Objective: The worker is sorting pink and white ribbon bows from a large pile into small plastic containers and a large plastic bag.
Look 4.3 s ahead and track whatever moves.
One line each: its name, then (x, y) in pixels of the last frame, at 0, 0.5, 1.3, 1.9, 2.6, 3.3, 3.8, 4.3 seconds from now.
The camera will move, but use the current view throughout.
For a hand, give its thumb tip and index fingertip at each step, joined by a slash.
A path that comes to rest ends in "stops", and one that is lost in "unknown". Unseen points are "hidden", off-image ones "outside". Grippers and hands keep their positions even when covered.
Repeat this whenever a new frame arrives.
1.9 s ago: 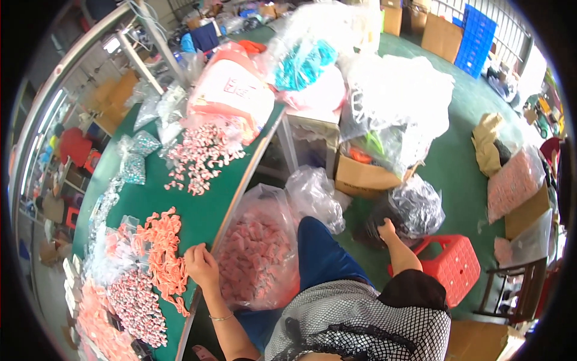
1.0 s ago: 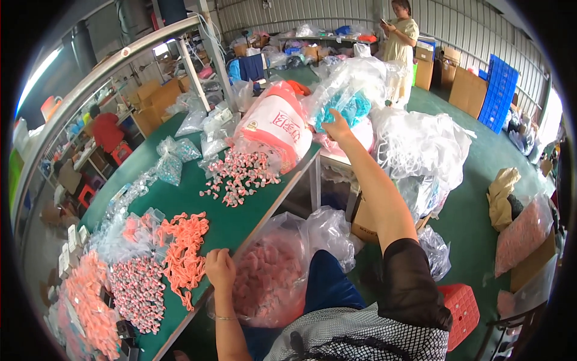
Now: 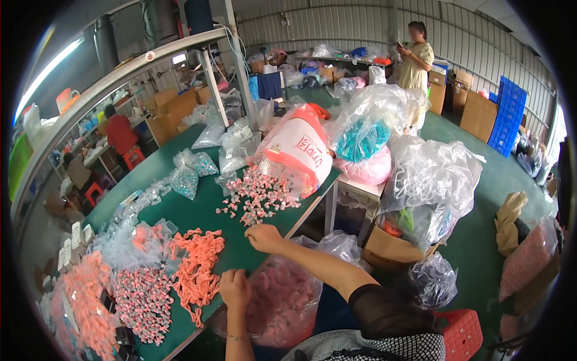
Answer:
left hand: (242, 276)/(243, 272) (241, 277)/(242, 272) (241, 277)/(241, 273) (240, 277)/(241, 273) (246, 264)/(246, 262) (246, 265)/(246, 262) unknown

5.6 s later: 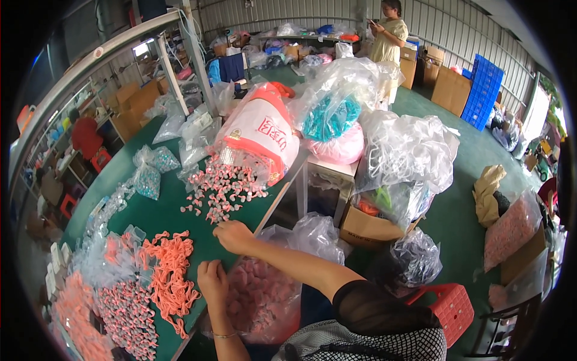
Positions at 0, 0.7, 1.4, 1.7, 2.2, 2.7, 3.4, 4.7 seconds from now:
left hand: (218, 266)/(218, 263) (219, 266)/(219, 262) (227, 270)/(224, 267) (190, 300)/(183, 296) (181, 308)/(167, 304) (176, 299)/(163, 294) (171, 288)/(164, 283) (168, 292)/(162, 287)
right hand: (220, 236)/(218, 236) (222, 235)/(220, 235) (227, 228)/(224, 228) (209, 232)/(205, 230) (207, 247)/(204, 245) (207, 249)/(205, 248) (204, 251)/(202, 250) (196, 257)/(195, 258)

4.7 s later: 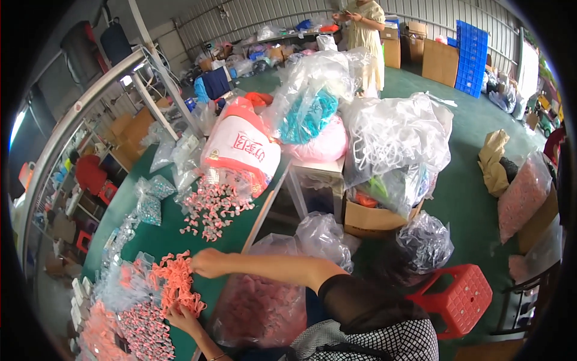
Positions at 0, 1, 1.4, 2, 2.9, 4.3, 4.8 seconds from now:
left hand: (179, 306)/(174, 303) (175, 306)/(167, 305) (170, 312)/(164, 308) (176, 310)/(166, 306) (172, 283)/(160, 277) (134, 268)/(129, 261) (192, 260)/(187, 258)
right hand: (196, 272)/(196, 272) (203, 268)/(202, 269) (204, 269)/(203, 269) (206, 268)/(204, 269) (215, 265)/(213, 265) (210, 269)/(208, 270) (208, 257)/(196, 238)

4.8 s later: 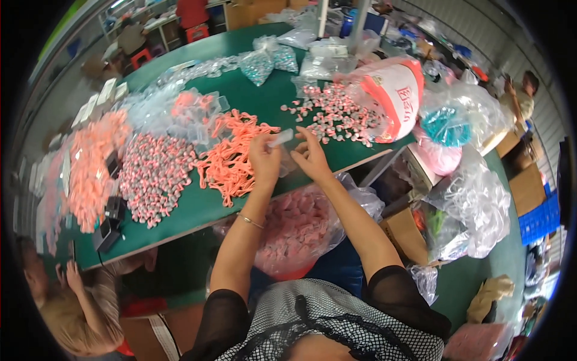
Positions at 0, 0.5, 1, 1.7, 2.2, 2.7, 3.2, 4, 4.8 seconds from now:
clear hinged plastic case: (281, 138) (286, 145) (288, 150) (278, 152) stops
clear hinged plastic case: hidden (282, 170) (282, 170) (284, 177) (315, 155) (307, 156) (306, 167) (295, 166) (295, 166)
clear hinged plastic case: hidden (275, 155) (266, 166) (265, 185) (277, 176) stops
left hand: (274, 143)/(273, 138) (270, 150)/(263, 140) (260, 171)/(256, 160) (274, 202)/(276, 194) (288, 194)/(289, 185) (282, 188)/(276, 179) (275, 191)/(272, 180) (270, 189)/(268, 184) (190, 185)/(188, 187)
right hand: (292, 153)/(298, 129) (300, 148)/(299, 141) (303, 156)/(303, 151) (295, 190)/(284, 175) (319, 150)/(321, 149) (311, 155)/(316, 142) (323, 165)/(319, 161) (300, 171)/(307, 170) (323, 153)/(324, 151)

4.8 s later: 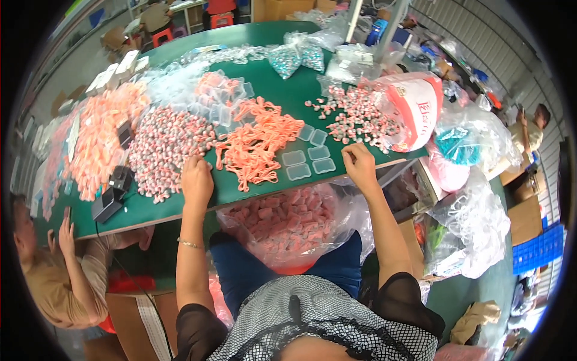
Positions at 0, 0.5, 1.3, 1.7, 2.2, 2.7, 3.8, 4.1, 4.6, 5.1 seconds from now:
single orange cord: hidden hidden hidden hidden hidden (296, 134) (299, 171) stops
left hand: (206, 164)/(204, 166) (206, 169)/(204, 165) (253, 179)/(250, 174) (295, 172)/(291, 170) (298, 176)/(291, 163) (299, 184)/(291, 168) (298, 183)/(293, 166) (299, 183)/(294, 165) (298, 183)/(294, 167) (298, 181)/(287, 160)
right hand: (344, 153)/(345, 151) (339, 140)/(341, 138) (333, 159)/(335, 153) (303, 170)/(306, 167) (307, 155)/(307, 152) (299, 139)/(299, 137) (306, 169)/(307, 165) (309, 175)/(305, 166) (308, 155)/(303, 144) (305, 163)/(307, 157)

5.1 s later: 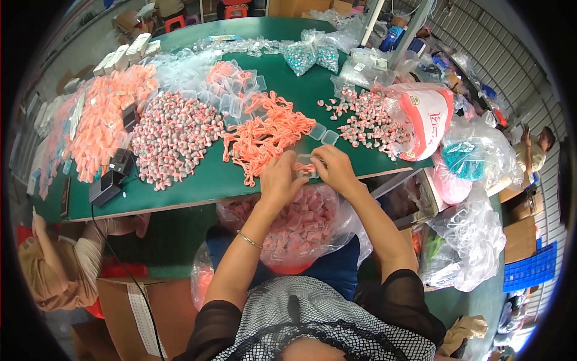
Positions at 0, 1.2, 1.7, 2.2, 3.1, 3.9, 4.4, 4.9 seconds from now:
clear hinged plastic case: (305, 166) (302, 169) (302, 168) (303, 169) (300, 200) hidden hidden hidden
single orange cord: (305, 168) (302, 169) (303, 168) (303, 170) (300, 200) hidden hidden hidden
left hand: (304, 180)/(294, 157) (296, 170)/(290, 169) (295, 174)/(293, 171) (296, 185)/(293, 165) (299, 207)/(295, 199) (284, 202)/(284, 198) (228, 152)/(226, 151) (220, 162)/(217, 155)
right hand: (312, 162)/(315, 156) (313, 172)/(314, 168) (313, 174)/(314, 169) (313, 179)/(313, 172) (309, 203)/(306, 193) (315, 173)/(315, 163) (316, 171)/(315, 161) (355, 150)/(355, 145)

